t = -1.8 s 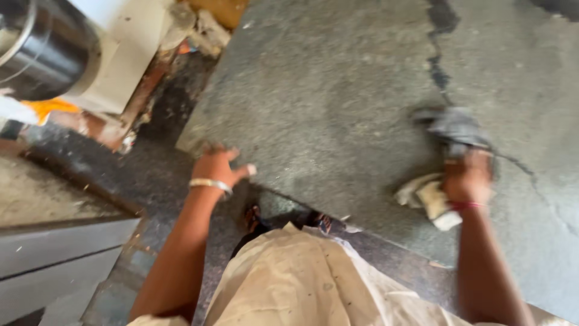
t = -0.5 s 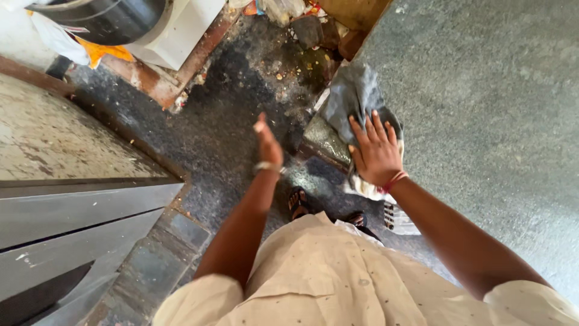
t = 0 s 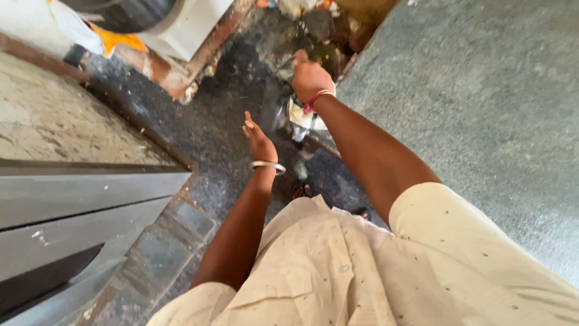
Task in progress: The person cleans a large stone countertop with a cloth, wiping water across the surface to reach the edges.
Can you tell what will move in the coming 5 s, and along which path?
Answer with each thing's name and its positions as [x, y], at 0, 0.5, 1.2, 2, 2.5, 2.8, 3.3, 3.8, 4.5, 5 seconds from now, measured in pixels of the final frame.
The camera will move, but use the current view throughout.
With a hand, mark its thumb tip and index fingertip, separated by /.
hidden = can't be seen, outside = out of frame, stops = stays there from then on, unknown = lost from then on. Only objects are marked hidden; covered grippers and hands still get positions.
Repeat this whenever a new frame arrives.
grey and white cloth: [304, 107] [411, 125] [381, 126] [401, 131] [563, 212] outside outside [537, 171] [572, 6] [432, 95]
left hand: [248, 126]/[245, 114] [263, 134]/[262, 119] [310, 98]/[302, 86] [312, 89]/[301, 86] [311, 83]/[297, 91] [293, 80]/[286, 106] [296, 87]/[289, 119] [309, 76]/[295, 103] [321, 74]/[312, 102] [320, 69]/[311, 92]
right hand: [303, 68]/[302, 60] [419, 145]/[419, 136] [370, 152]/[365, 126] [383, 160]/[382, 138] [540, 221]/[559, 207] outside outside [539, 193]/[535, 166] [555, 11]/outside [419, 119]/[419, 91]

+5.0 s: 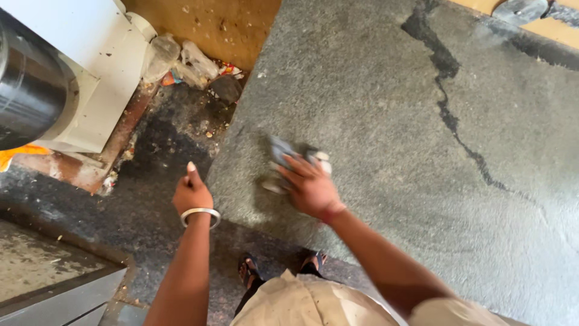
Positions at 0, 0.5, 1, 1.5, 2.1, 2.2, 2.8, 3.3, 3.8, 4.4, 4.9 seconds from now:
grey and white cloth: [296, 164] [407, 109] [256, 108] [293, 210] [345, 208] [312, 192] outside outside [453, 54] [288, 46] [398, 38]
left hand: [191, 164]/[196, 182] [197, 169]/[202, 180] [209, 171]/[209, 179] [212, 164]/[198, 161] [212, 164]/[201, 167] [210, 165]/[198, 167] [185, 159]/[164, 160] [178, 168]/[160, 174] [181, 182]/[160, 191] [188, 165]/[163, 171] [196, 163]/[177, 169]
right hand: [294, 186]/[282, 163] [384, 103]/[397, 85] [251, 115]/[242, 90] [299, 232]/[284, 207] [335, 226]/[332, 206] [310, 212]/[300, 194] outside outside [436, 46]/[448, 42] [292, 59]/[286, 38] [374, 51]/[389, 36]

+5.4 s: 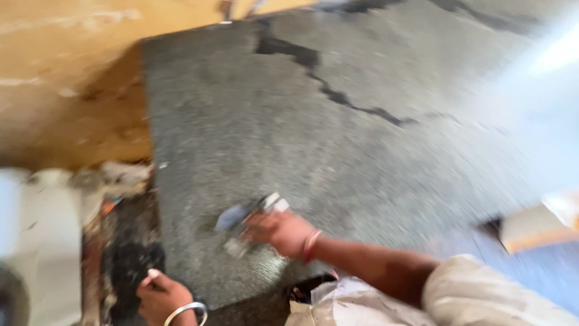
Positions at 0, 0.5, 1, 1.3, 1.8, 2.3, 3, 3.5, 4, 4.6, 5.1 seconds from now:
grey and white cloth: [251, 222] [431, 198] [319, 252] [441, 157] [484, 69] [324, 113] [251, 112] [348, 15] [238, 36] [336, 25] [316, 35]
green-handled knife: [256, 6] [256, 6] [256, 6] [256, 6] [256, 6] [256, 6] [256, 6] [256, 6] outside outside outside
left hand: [153, 269]/[152, 282] [190, 246]/[160, 241] [272, 187]/[215, 162] [260, 184]/[203, 155] [240, 192]/[203, 167] [262, 199]/[209, 168] [277, 190]/[222, 161] [279, 191]/[222, 161] [276, 190]/[222, 160] [272, 196]/[218, 163] [276, 192]/[222, 162]
right hand: [274, 238]/[255, 225] [422, 211]/[417, 191] [330, 283]/[312, 256] [443, 182]/[439, 159] [474, 82]/[475, 61] [335, 125]/[321, 115] [268, 120]/[247, 114] [331, 22]/[335, 11] [226, 50]/[226, 35] [339, 28]/[339, 28] [315, 41]/[310, 33]

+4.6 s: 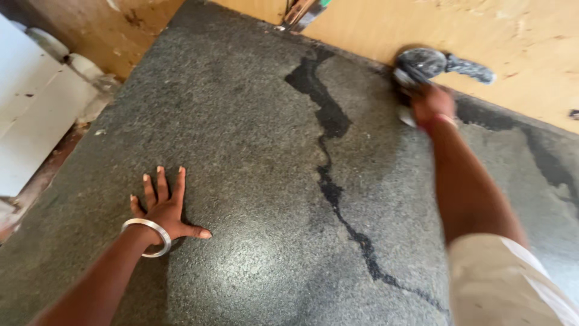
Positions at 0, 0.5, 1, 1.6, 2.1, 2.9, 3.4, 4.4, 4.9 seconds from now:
grey and white cloth: [413, 92] [384, 91] [271, 40] [409, 98] [262, 243] outside outside outside [566, 323]
left hand: [209, 239]/[181, 169] [214, 238]/[183, 170] [216, 240]/[190, 169] [211, 240]/[188, 170] [213, 232]/[188, 167] [329, 313]/[317, 271] outside outside/[472, 294] outside/[446, 301]
right hand: [416, 97]/[416, 96] [380, 97]/[380, 85] [269, 50]/[257, 35] [403, 109]/[399, 96] [280, 257]/[266, 239] outside outside outside outside

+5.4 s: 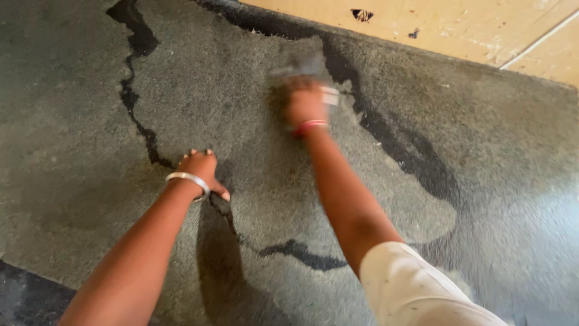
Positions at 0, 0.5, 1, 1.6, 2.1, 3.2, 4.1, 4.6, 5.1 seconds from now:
grey and white cloth: [303, 81] [364, 51] [552, 100] outside outside [555, 292] outside [320, 263] [376, 127]
left hand: [226, 200]/[206, 153] [224, 190]/[208, 144] [214, 193]/[198, 150] [224, 180]/[211, 136] [236, 166]/[217, 123] [237, 177]/[216, 143] [237, 176]/[213, 148] [231, 189]/[212, 162] [215, 196]/[196, 177]
right hand: [297, 116]/[298, 96] [370, 59]/[372, 47] [549, 106]/[553, 95] outside outside [531, 282]/[551, 268] outside [332, 284]/[322, 266] [363, 144]/[370, 130]

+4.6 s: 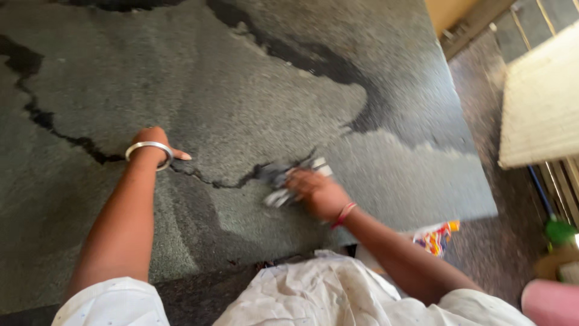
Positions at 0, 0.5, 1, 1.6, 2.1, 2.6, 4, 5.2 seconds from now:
grey and white cloth: [294, 180] [287, 54] outside [199, 74] [424, 39] [408, 169] [401, 211] [53, 306]
left hand: [188, 159]/[156, 145] [175, 169]/[148, 162] [173, 165]/[140, 145] [174, 166]/[146, 143] [177, 165]/[147, 142] [182, 162]/[149, 142] [177, 322]/[126, 322] outside
right hand: [311, 191]/[296, 181] [283, 73]/[284, 59] [330, 3]/[332, 2] [219, 82]/[201, 77] [420, 50]/[425, 36] [396, 180]/[403, 160] [393, 209]/[405, 207] [48, 295]/[51, 297]

